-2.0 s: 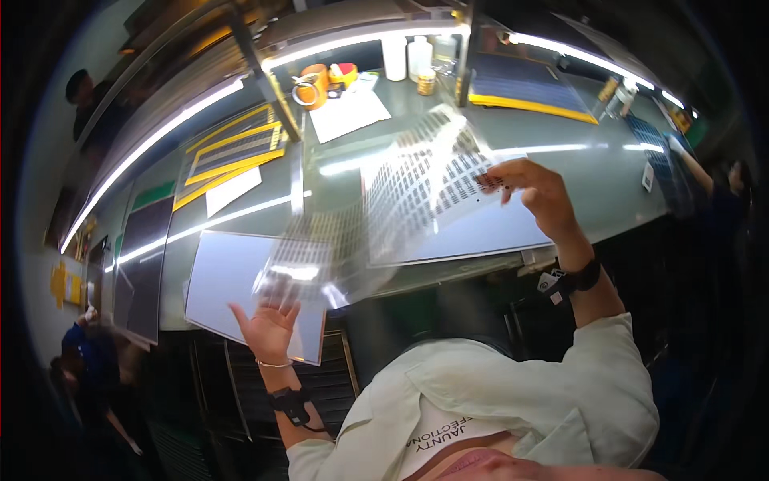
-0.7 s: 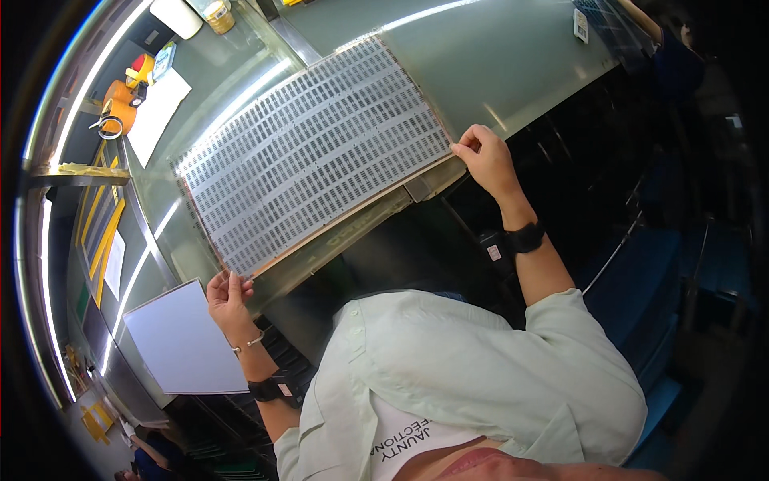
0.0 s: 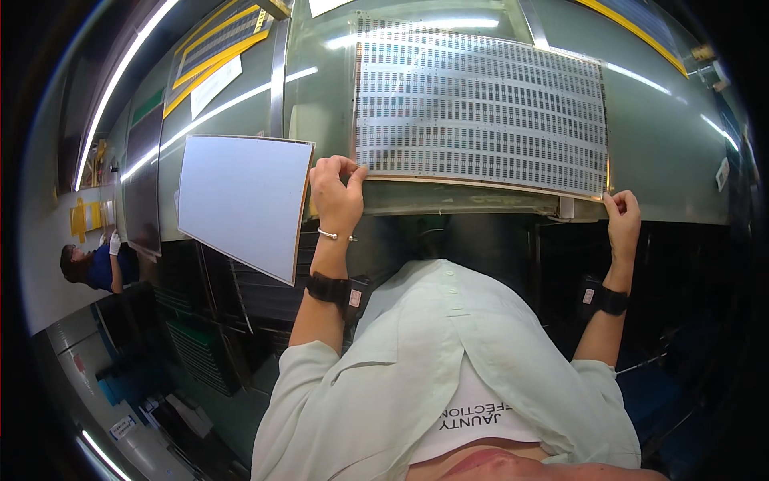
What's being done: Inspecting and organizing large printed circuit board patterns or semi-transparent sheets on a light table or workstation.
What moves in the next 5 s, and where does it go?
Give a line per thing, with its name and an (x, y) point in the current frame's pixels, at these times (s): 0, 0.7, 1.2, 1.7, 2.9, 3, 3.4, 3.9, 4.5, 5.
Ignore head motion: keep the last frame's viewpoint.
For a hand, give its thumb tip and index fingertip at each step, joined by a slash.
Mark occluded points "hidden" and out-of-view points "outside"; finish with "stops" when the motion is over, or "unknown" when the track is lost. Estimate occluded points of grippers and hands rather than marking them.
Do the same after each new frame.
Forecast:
large transparent patterned film: (481, 111) (491, 115) (488, 113) (487, 141) hidden hidden hidden hidden hidden hidden
large white copper-edged panel: (481, 113) (481, 113) (489, 115) (487, 144) hidden hidden hidden hidden hidden hidden
large white copper-edged panel: (244, 202) (244, 202) (244, 202) (244, 202) (242, 198) (235, 178) (182, 263) (266, 379) (277, 356) (275, 355)
left hand: (362, 169)/(353, 171) (363, 173)/(370, 146) (389, 61)/(369, 43) (392, 66)/(368, 43) (267, 225)/(277, 222) (261, 212)/(265, 207) (222, 295)/(221, 292) (297, 384)/(289, 384) (315, 361)/(305, 360) (312, 358)/(303, 357)
right hand: (608, 196)/(615, 206) (597, 94)/(594, 73) (603, 95)/(596, 69) (591, 240)/(590, 215) unknown

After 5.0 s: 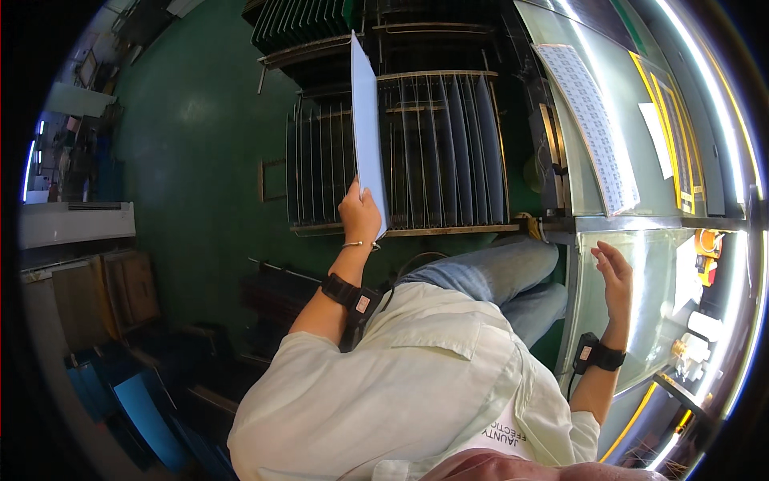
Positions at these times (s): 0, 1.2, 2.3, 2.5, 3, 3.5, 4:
narrow copper-edged panel: hidden hidden (289, 166) (290, 163) (291, 160) (285, 133) (596, 202)
left hand: (366, 190)/(361, 173) (364, 189)/(359, 173) (300, 202)/(296, 206) (287, 189)/(282, 195) (289, 185)/(286, 190) (267, 139)/(259, 153) (527, 187)/(518, 197)
right hand: (602, 256)/(599, 244) (600, 257)/(596, 244) (547, 322)/(541, 322) (533, 344)/(529, 343) (528, 353)/(524, 351) (506, 285)/(507, 280) (590, 240)/(590, 219)

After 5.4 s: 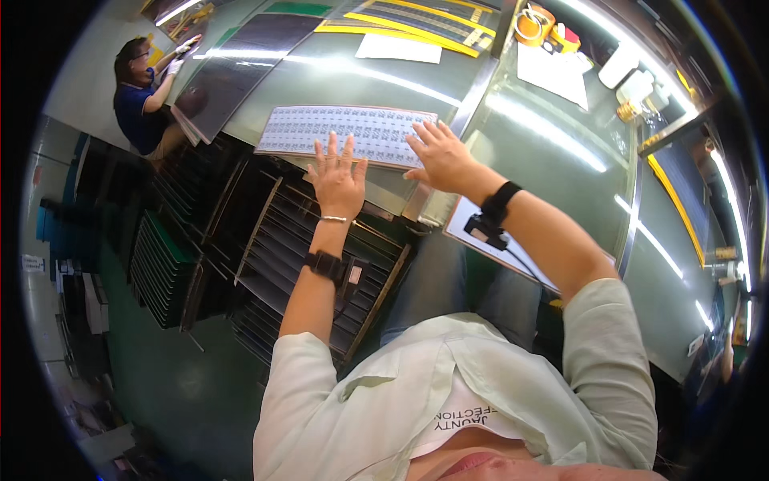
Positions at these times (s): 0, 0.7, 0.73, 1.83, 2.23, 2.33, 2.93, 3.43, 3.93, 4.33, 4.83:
narrow transparent patterned film: (348, 133) (348, 133) (348, 133) (360, 71) (418, 115) (464, 158) (524, 255) (513, 264) (525, 240) stops
left hand: (358, 165)/(345, 147) (351, 184)/(339, 167) (351, 184)/(339, 167) (381, 178)/(350, 155) (375, 167)/(351, 145) (348, 152)/(383, 150) (427, 210)/(421, 211) (417, 239)/(416, 241) (434, 221)/(432, 224) (433, 230)/(426, 225) (432, 228)/(428, 226)
right hand: (408, 178)/(411, 143) (401, 216)/(401, 190) (403, 216)/(402, 190) (398, 58)/(393, 51) (563, 145)/(553, 124) (597, 215)/(596, 199) (587, 321)/(599, 300) (589, 311)/(591, 300) (604, 286)/(603, 287) (601, 297)/(602, 301) (596, 295)/(598, 302)

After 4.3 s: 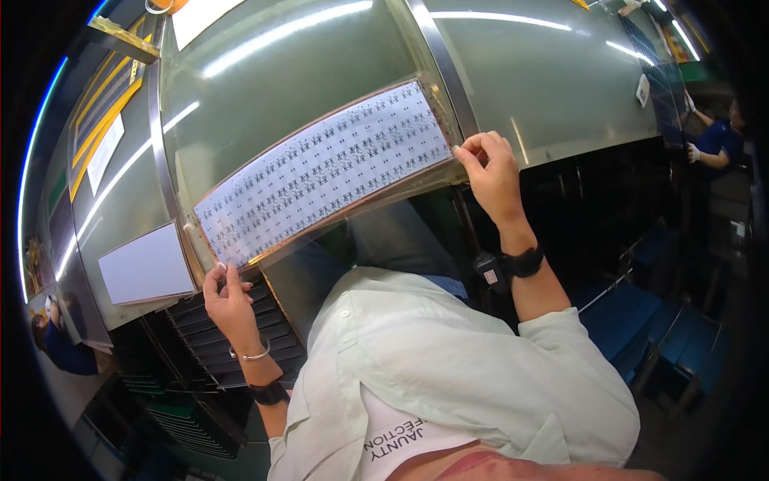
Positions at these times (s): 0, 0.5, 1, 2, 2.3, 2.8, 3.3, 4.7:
narrow copper-edged panel: (324, 171) (324, 171) (324, 171) (324, 171) (319, 183) (329, 197) (344, 173) hidden
narrow transparent patterned film: (324, 172) (323, 173) (318, 173) (316, 184) (317, 184) (326, 200) (341, 181) hidden
narrow copper-edged panel: (147, 266) (147, 266) (147, 266) (147, 266) (147, 266) (147, 266) (147, 266) (160, 232)
left hand: (233, 268)/(229, 266) (227, 273)/(226, 272) (224, 264)/(221, 267) (234, 275)/(214, 256) (236, 252)/(219, 231) (236, 222)/(208, 199) (250, 205)/(212, 181) (200, 254)/(217, 258)
right hand: (462, 150)/(468, 154) (455, 151)/(465, 157) (459, 147)/(471, 148) (432, 124)/(422, 93) (431, 123)/(423, 87) (445, 181)/(449, 141) (480, 174)/(463, 171) (36, 188)/(50, 187)

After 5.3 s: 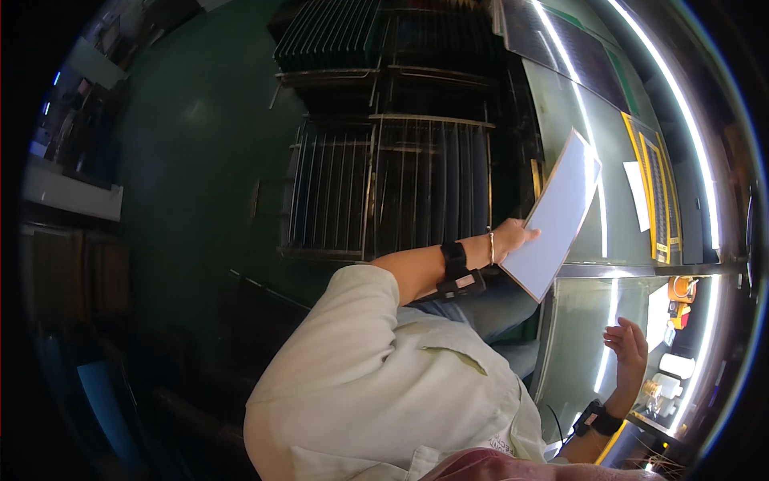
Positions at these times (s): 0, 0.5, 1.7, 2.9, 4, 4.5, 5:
narrow copper-edged panel: (555, 214) (243, 157) (264, 155) (427, 154) (534, 292) (640, 374) (651, 341)
left hand: (539, 232)/(539, 235) (247, 196)/(244, 199) (261, 196)/(266, 191) (408, 196)/(415, 189) (515, 277)/(516, 288) (459, 307)/(473, 287) (435, 319)/(466, 280)
right hand: (627, 328)/(619, 320) (594, 330)/(584, 327) (511, 353)/(506, 346) (469, 312)/(472, 288) (531, 383)/(529, 363) (606, 438)/(604, 426) (632, 396)/(631, 387)

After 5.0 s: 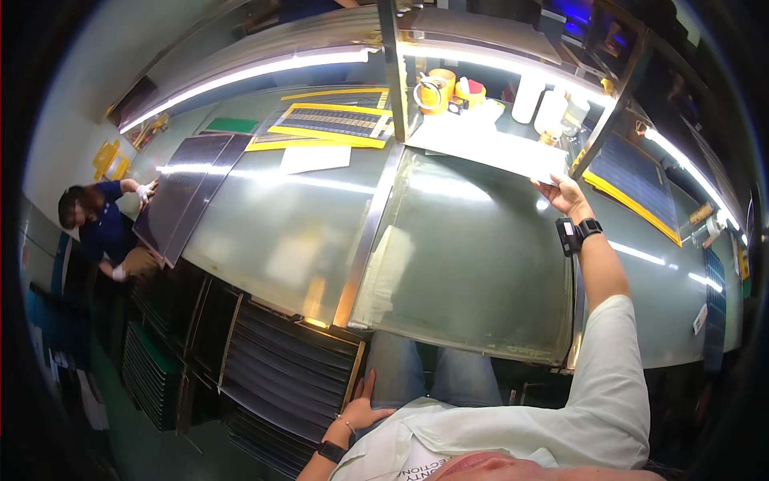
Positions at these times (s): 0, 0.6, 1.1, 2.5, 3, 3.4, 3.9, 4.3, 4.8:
small orange drink can: (549, 137) (549, 137) (549, 137) (558, 128) (572, 132) (586, 127) (583, 134) stops
large dark panel: hidden hidden hidden hidden hidden hidden (694, 150) (694, 150) (674, 146)
right hand: (553, 170)/(542, 170) (550, 179)/(553, 166) (552, 174)/(548, 169) (567, 125)/(581, 120) (575, 134)/(586, 127) (563, 135)/(574, 119) (512, 177)/(517, 163) (685, 163)/(663, 162) (687, 167)/(688, 164)

